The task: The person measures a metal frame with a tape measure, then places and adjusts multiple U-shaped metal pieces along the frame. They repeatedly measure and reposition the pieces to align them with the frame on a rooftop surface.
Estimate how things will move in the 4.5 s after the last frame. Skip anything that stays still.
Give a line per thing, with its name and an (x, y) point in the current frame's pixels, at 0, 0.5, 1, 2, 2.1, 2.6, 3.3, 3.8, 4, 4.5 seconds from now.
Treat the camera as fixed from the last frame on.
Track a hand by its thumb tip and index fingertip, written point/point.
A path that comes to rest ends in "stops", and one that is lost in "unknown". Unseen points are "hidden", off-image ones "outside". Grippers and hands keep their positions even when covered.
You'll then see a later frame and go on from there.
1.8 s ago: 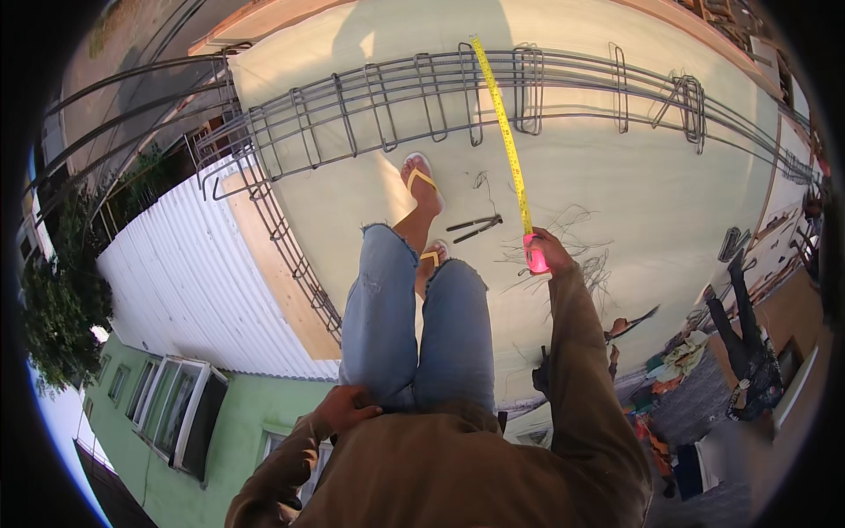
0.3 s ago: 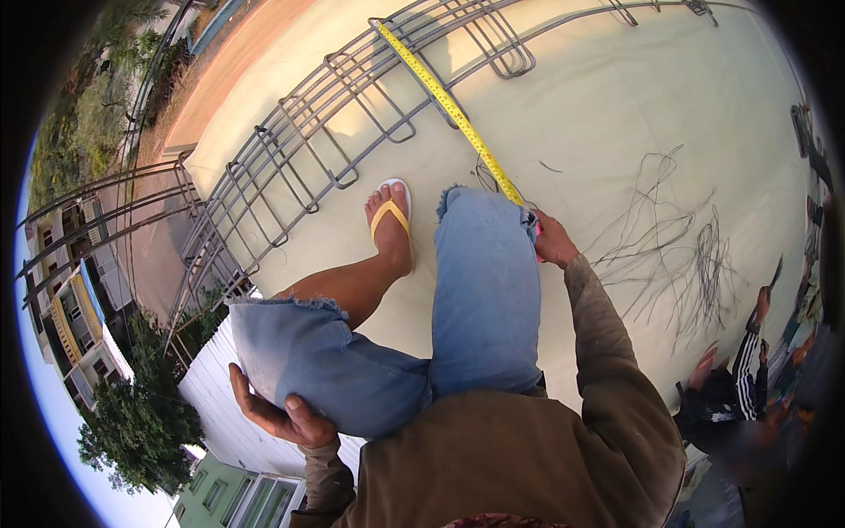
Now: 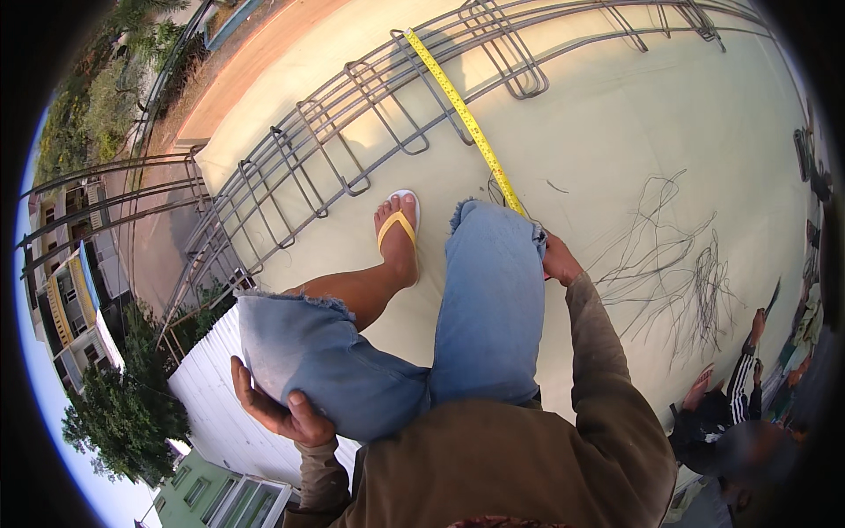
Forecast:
pink tape measure: (543, 251) (546, 249) (546, 252) (408, 203) (346, 248) (325, 347) (307, 360) (308, 358) (308, 358) (290, 284)
left hand: (288, 393)/(234, 366) (286, 388)/(234, 361) (293, 392)/(234, 367) (339, 412)/(281, 400) (340, 440)/(290, 438) (350, 456)/(316, 454) (356, 483)/(323, 479) (359, 484)/(327, 481) (362, 484)/(328, 480) (326, 475)/(306, 469)
right hand: (523, 247)/(526, 231) (528, 233)/(522, 223) (524, 231)/(520, 223) (395, 196)/(394, 180) (323, 241)/(335, 235) (303, 340)/(318, 327) (291, 359)/(306, 344) (294, 359)/(309, 344) (293, 358)/(309, 343) (273, 279)/(291, 259)

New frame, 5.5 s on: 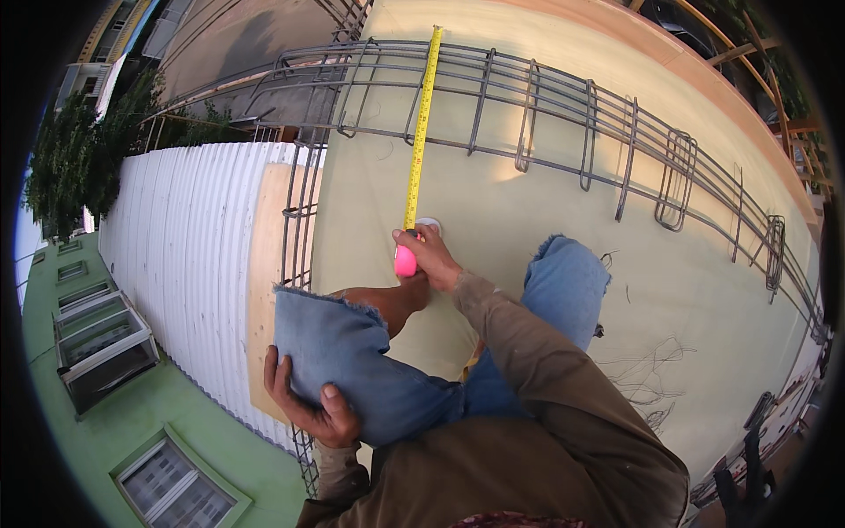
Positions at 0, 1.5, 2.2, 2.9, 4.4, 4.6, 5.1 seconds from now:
pink tape measure: (407, 255) (670, 280) (638, 316) stops
open hooked rebar stirrup: (627, 158) (627, 158) (627, 158) (625, 160) (619, 152) (620, 148) (629, 130)
left hand: (326, 385)/(280, 356) (327, 327)/(287, 292) (446, 191)/(448, 182) (613, 192)/(606, 203) (600, 168)/(597, 184) (607, 170)/(608, 182) (611, 149)/(608, 157)
right hand: (396, 233)/(406, 233) (667, 276)/(689, 261) (629, 268)/(648, 261) (615, 218)/(602, 227) (634, 215)/(627, 224) (635, 208)/(624, 212) (635, 196)/(630, 195)

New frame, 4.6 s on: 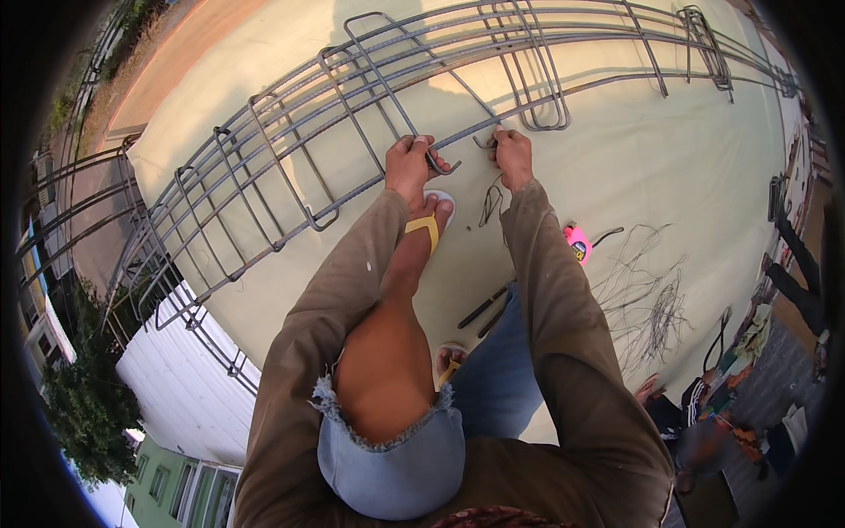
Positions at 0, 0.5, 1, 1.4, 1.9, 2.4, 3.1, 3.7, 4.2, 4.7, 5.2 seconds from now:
open hooked rebar stirrup: (420, 90) (421, 54) (403, 33) (390, 21) (380, 15) (372, 16) (341, 76) (340, 75) (333, 63) (319, 76) (322, 93)
left hand: (420, 134)/(433, 144) (412, 98)/(418, 107) (385, 77)/(392, 85) (388, 79)/(386, 90) (384, 79)/(373, 85) (383, 79)/(377, 91) (416, 95)/(422, 111) (263, 56)/(260, 70) (264, 39)/(259, 47) (236, 72)/(234, 82) (231, 140)/(234, 150)
right hand: (497, 127)/(490, 139) (491, 112)/(483, 116) (453, 99)/(468, 97) (435, 97)/(452, 97) (431, 83)/(439, 85) (433, 84)/(440, 80) (458, 82)/(454, 84) (439, 97)/(430, 98) (435, 92)/(424, 93) (424, 88)/(417, 89) (421, 67)/(425, 63)

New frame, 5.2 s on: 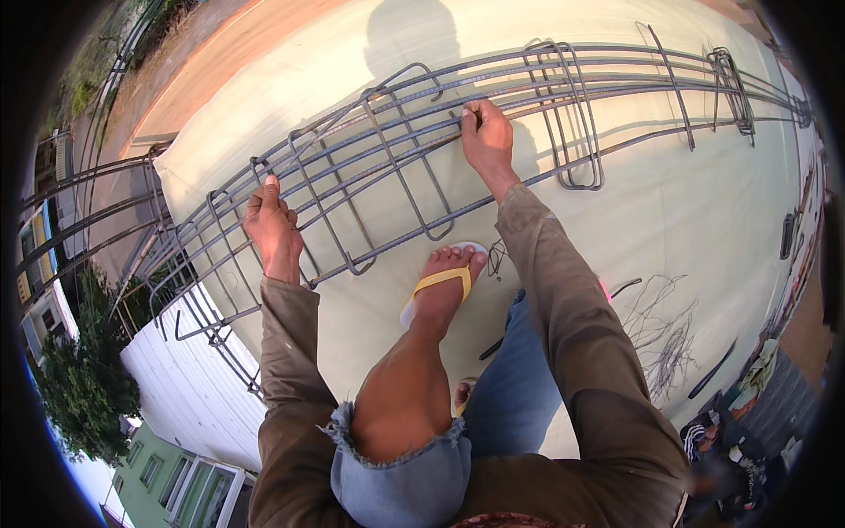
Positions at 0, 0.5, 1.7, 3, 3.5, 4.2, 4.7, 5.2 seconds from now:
open hooked rebar stirrup: (370, 143) (408, 182) (376, 154) (452, 165) (672, 251) (672, 235) stops
left hand: (272, 177)/(275, 189) (361, 244)/(369, 247) (378, 65)/(367, 75) (473, 94)/(452, 115) (501, 274)/(502, 252) (460, 368)/(464, 359) (299, 463)/(312, 446) outside/(328, 520)
right hand: (466, 117)/(470, 113) (455, 148)/(453, 145) (437, 140)/(424, 147) (497, 180)/(489, 180) (704, 265)/(704, 263) (635, 244)/(634, 232) (419, 218)/(419, 201) (357, 256)/(371, 241)

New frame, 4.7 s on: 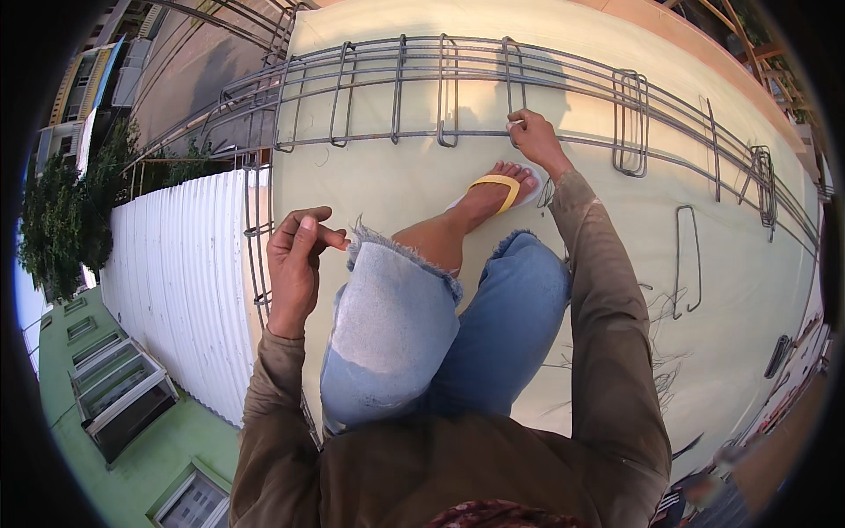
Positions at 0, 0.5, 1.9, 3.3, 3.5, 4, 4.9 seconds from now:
rectangular rebar stirrup: (515, 90) (515, 92) (499, 88) (495, 95) stops
pair of rectangular rebar stirrups: (629, 123) (629, 123) (629, 123) (571, 115) (561, 114) (552, 108) (549, 113)
left hand: (306, 215)/(328, 215) (317, 361)/(280, 300) (274, 362)/(271, 297) (261, 339)/(261, 275) (261, 342)/(259, 278) (258, 343)/(260, 280) (260, 329)/(267, 269)
right hand: (509, 124)/(510, 118) (438, 141)/(454, 137) (500, 113)/(502, 116) (569, 123)/(574, 118) (556, 119)/(561, 118) (542, 108)/(549, 105) (629, 132)/(629, 132)

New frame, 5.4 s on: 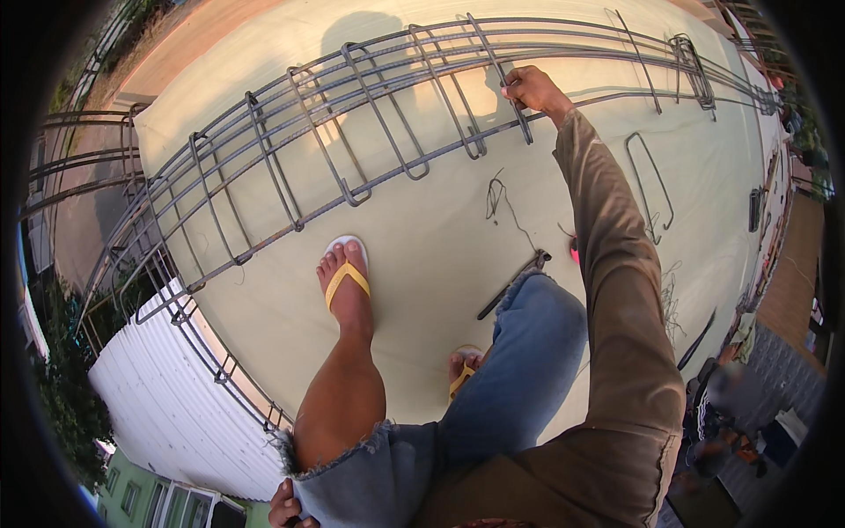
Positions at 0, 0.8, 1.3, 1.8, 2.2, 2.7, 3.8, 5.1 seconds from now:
pink tape measure: (574, 251) (574, 251) (585, 244) (602, 238) (664, 294) (486, 447) (589, 212) (584, 206)
left hand: outside outside/(282, 509) outside/(249, 525) outside/(238, 504) outside (468, 469)/(448, 463) (272, 506)/(236, 490) (294, 507)/(257, 483)
right hand: (502, 93)/(505, 91) (543, 91)/(545, 80) (583, 241)/(610, 229) (589, 233)/(602, 225) (672, 267)/(594, 179) (503, 475)/(465, 448) (572, 177)/(555, 181) (560, 177)/(547, 169)

